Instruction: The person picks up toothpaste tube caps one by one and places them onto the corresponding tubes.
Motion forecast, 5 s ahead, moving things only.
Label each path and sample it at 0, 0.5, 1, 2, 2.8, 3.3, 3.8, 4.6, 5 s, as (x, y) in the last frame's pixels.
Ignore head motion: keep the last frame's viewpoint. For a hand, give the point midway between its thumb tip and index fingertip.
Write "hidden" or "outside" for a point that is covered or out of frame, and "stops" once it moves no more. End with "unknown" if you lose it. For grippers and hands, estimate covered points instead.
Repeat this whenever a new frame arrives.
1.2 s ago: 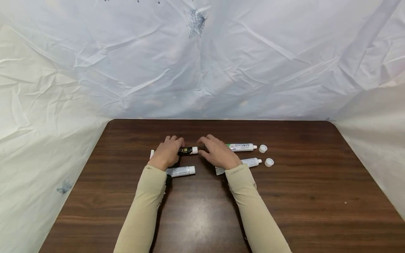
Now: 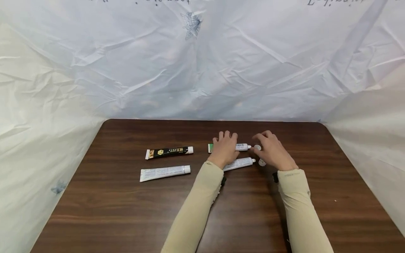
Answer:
right hand: (255, 145) (257, 151) (256, 151) (254, 149) (251, 150) stops

